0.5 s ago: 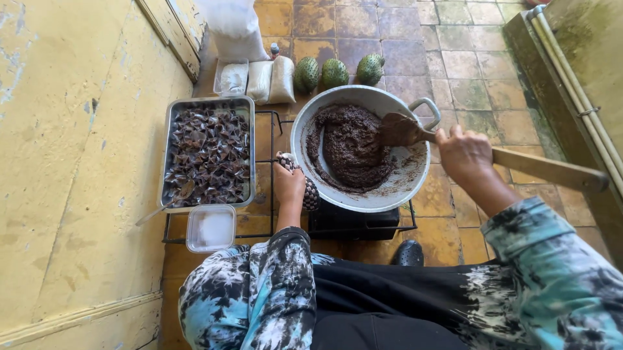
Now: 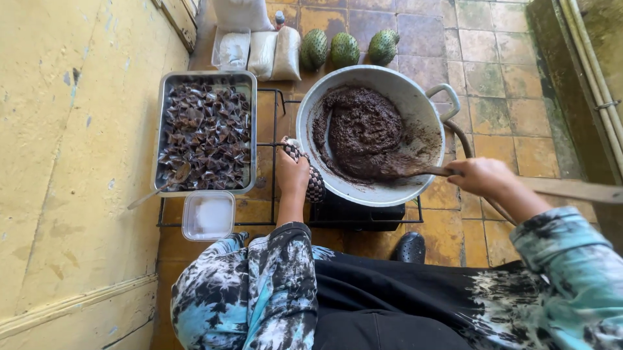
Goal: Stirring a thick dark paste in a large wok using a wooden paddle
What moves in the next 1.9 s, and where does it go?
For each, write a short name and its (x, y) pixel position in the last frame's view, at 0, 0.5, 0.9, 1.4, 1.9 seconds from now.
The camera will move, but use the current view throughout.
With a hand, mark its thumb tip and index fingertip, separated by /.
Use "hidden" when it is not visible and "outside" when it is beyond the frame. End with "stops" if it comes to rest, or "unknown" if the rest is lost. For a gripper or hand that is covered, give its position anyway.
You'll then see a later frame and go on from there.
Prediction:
long wooden paddle: (506, 183) (368, 168) (369, 164) (418, 190) (410, 195)
right hand: (448, 178)/(445, 174) (365, 179)/(372, 172) (366, 146)/(355, 152) (414, 147)/(396, 154) (400, 154)/(388, 163)

